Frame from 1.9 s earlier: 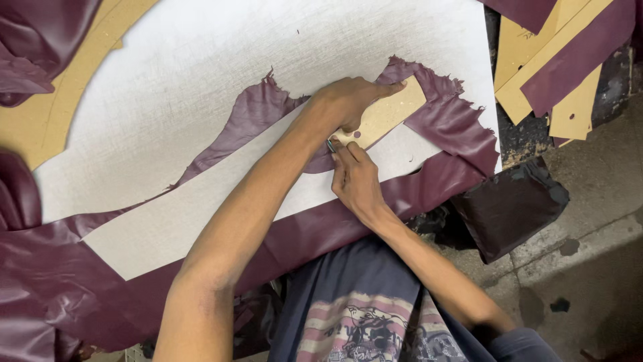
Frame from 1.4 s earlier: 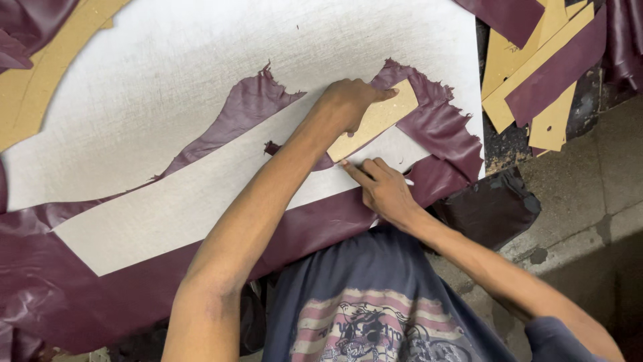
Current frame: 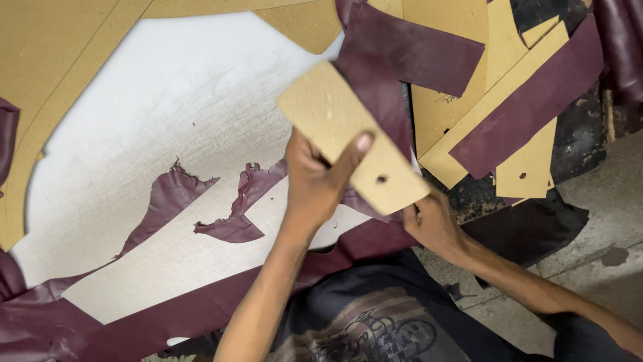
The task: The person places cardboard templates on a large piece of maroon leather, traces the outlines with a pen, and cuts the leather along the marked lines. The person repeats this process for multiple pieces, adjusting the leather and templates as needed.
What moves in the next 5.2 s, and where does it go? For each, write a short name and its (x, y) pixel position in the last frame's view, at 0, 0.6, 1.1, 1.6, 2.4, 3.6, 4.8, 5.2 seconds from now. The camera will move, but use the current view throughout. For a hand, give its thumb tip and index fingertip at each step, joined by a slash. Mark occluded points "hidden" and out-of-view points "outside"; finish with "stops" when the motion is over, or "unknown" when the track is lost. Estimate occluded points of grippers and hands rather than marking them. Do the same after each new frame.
teal cutting knife: (416, 208) (433, 161) (422, 72) (423, 100) (382, 156) (222, 233) hidden (172, 228)
small rectangular cardboard template: (352, 138) (393, 84) (392, 54) (355, 30) stops
small rectangular maroon leather piece: (376, 90) (386, 77) stops
large maroon leather hide with holes: (301, 269) (257, 283) (255, 290) (242, 299) (249, 293) (228, 281) (241, 291) (271, 245)
jagged maroon leather scrap: (247, 193) (247, 193) (247, 193) (255, 175) (171, 250) hidden hidden hidden
long tapered maroon leather scrap: (169, 199) (169, 199) (169, 199) (169, 199) (169, 199) (203, 217) (188, 237) (171, 218)
left hand: (367, 142)/(352, 125) (379, 177)/(372, 165) (367, 197)/(368, 182) (329, 155)/(310, 138) (120, 317)/(126, 314) (102, 256)/(77, 247) (90, 265)/(74, 266) (100, 289)/(80, 302)
right hand: (402, 196)/(392, 186) (427, 163)/(426, 151) (416, 80)/(415, 43) (410, 99)/(413, 69) (369, 167)/(370, 129) (224, 230)/(212, 224) (163, 278)/(137, 260) (194, 223)/(180, 220)

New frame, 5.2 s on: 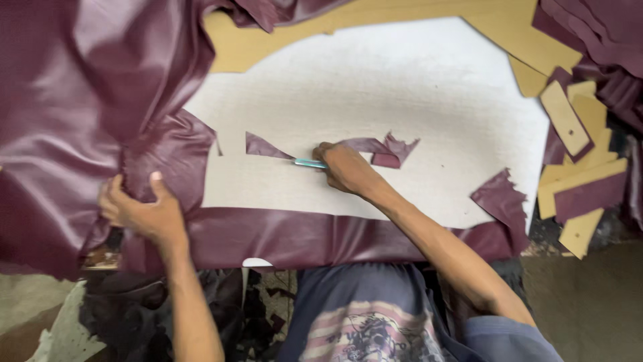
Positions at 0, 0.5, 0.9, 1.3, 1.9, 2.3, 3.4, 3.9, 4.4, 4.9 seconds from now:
teal cutting knife: (309, 163) (372, 166) (533, 235) (507, 216) (563, 111) (533, 223) (438, 272) (452, 264) (463, 266) (488, 252)
large maroon leather hide with holes: (327, 239) (323, 245) (310, 235) (304, 229) (292, 164) (291, 150) (302, 158) (298, 149) (304, 160) (332, 161)
long tapered maroon leather scrap: (367, 147) (355, 157) (500, 306) hidden hidden hidden hidden hidden hidden hidden
left hand: (159, 179)/(127, 176) (150, 210)/(135, 212) (137, 220)/(137, 217) (138, 212)/(138, 221) (66, 140)/(47, 131) (78, 178)/(45, 163) (206, 269)/(208, 251) (207, 271)/(202, 253) (187, 284)/(181, 264) (175, 300)/(167, 283)
right hand: (337, 169)/(326, 160) (368, 180)/(380, 166) (501, 249)/(515, 243) (483, 222)/(504, 222) (544, 112)/(547, 117) (520, 219)/(518, 219) (435, 249)/(439, 257) (442, 246)/(444, 253) (450, 248)/(459, 250) (479, 241)/(490, 233)

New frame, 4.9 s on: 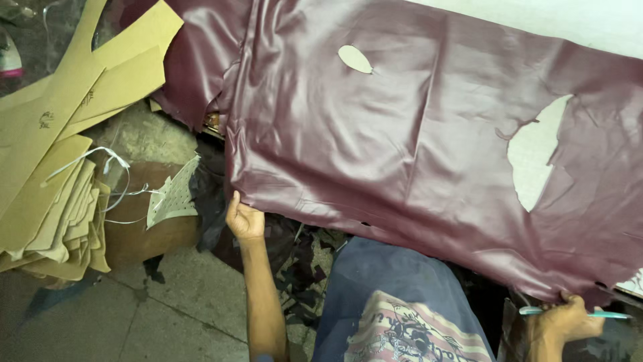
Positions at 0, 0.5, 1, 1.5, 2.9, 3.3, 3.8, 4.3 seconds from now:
teal cutting knife: (573, 313) (608, 251) outside hidden (591, 235) (580, 219) (587, 267) (582, 271)
large maroon leather hide with holes: (422, 136) (437, 126) (372, 113) (332, 123) (371, 105) (371, 106) (371, 123) (358, 128)
left hand: (236, 193)/(236, 178) (236, 174)/(227, 174) (235, 191)/(232, 151) (281, 233)/(286, 221) (206, 74)/(187, 49) (208, 64)/(193, 47) (159, 67)/(158, 74) (157, 83)/(150, 90)
right hand: (566, 295)/(587, 293) (560, 232)/(580, 227) (31, 74)/outside outside (554, 222)/(575, 235) (561, 212)/(566, 238) (584, 254)/(580, 266) (575, 254)/(567, 267)

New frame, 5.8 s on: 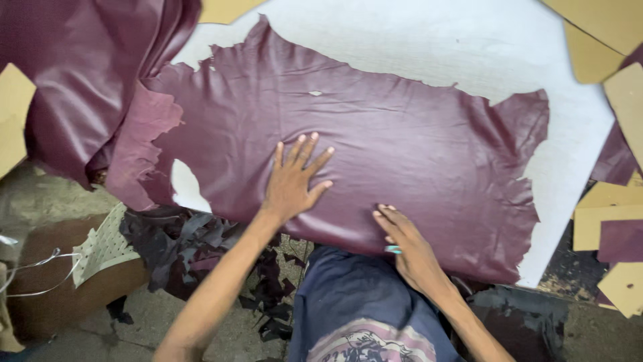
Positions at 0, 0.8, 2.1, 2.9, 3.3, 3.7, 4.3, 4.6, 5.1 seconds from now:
teal cutting knife: (393, 249) (311, 75) outside outside outside outside (582, 355) (526, 253) (457, 126)
large cardboard sleeve template: (608, 20) (608, 20) (608, 20) outside outside outside (508, 209) outside (202, 221)
left hand: (333, 182)/(332, 147) (234, 89)/(211, 50) (294, 116)/(273, 89) outside outside (584, 36)/(584, 30) (411, 237)/(422, 219) outside/(32, 163) unknown
right hand: (401, 246)/(376, 217) (309, 81)/(297, 38) (626, 16)/(624, 15) outside outside outside (536, 314)/(526, 303) (357, 260)/(345, 237) (452, 126)/(465, 88)

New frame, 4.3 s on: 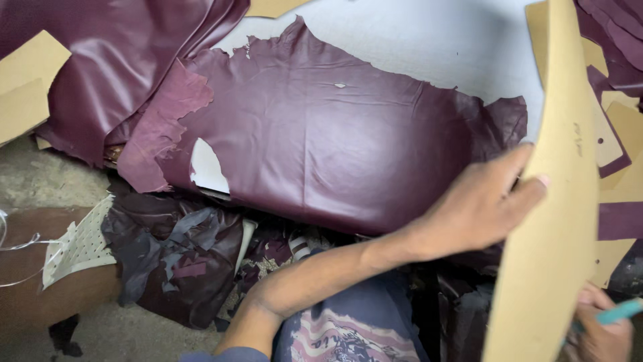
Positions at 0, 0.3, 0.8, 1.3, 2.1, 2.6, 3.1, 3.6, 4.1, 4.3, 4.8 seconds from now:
teal cutting knife: (613, 314) (559, 236) (491, 139) (522, 163) (571, 281) (571, 273) (510, 190) (526, 209) (545, 231) (509, 160) (509, 150)
large cardboard sleeve template: (558, 191) (410, 186) (407, 158) (405, 149) (431, 184) (452, 197) (339, 142) (436, 175) (386, 177) (337, 139) (345, 134)
left hand: (536, 184)/(528, 180) (303, 123)/(315, 105) unknown
right hand: (571, 285)/(559, 279) (410, 250)/(399, 229) (487, 139)/(499, 109) (523, 165)/(528, 140) (543, 263)/(551, 271) (539, 262)/(547, 265) (490, 191)/(494, 198) (591, 219)/(595, 217) (510, 213)/(539, 191) (480, 161)/(510, 127) (479, 149)/(496, 133)

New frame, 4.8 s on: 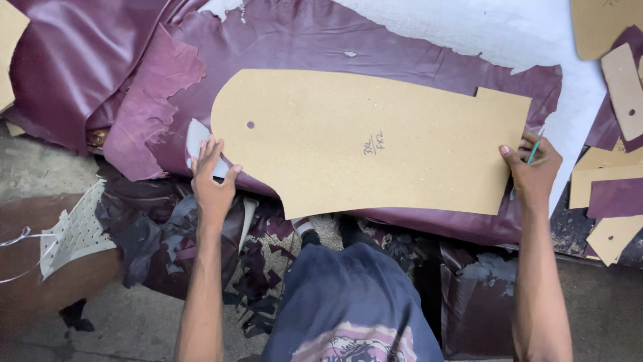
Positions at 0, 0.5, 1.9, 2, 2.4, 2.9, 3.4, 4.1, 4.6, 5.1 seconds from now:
teal cutting knife: (532, 152) (528, 165) (537, 104) (538, 105) (541, 77) (521, 224) (526, 214) (506, 191) (502, 192) (498, 193)
large maroon leather hide with holes: (347, 60) (347, 60) (347, 72) (347, 72) (357, 50) (337, 65) (337, 65) (337, 65) (337, 65) (317, 60)
large cardboard sleeve template: (372, 144) (400, 141) (385, 59) (385, 59) (385, 59) (371, 127) (369, 138) (340, 138) (404, 194) (370, 151)
left hand: (239, 169)/(221, 142) (233, 162)/(218, 134) outside/(243, 15) outside/(243, 9) outside (227, 153)/(207, 123) (230, 170)/(213, 127) (201, 152)/(191, 130) (417, 319)/(436, 308) (133, 90)/(90, 74)
right hand: (501, 150)/(519, 133) (499, 158)/(508, 149) (534, 98)/(535, 105) (536, 100)/(538, 109) (538, 79)/(548, 84) (495, 211)/(500, 208) (498, 197)/(505, 192) (466, 205)/(504, 184) (465, 205)/(491, 194) (466, 205)/(487, 198)

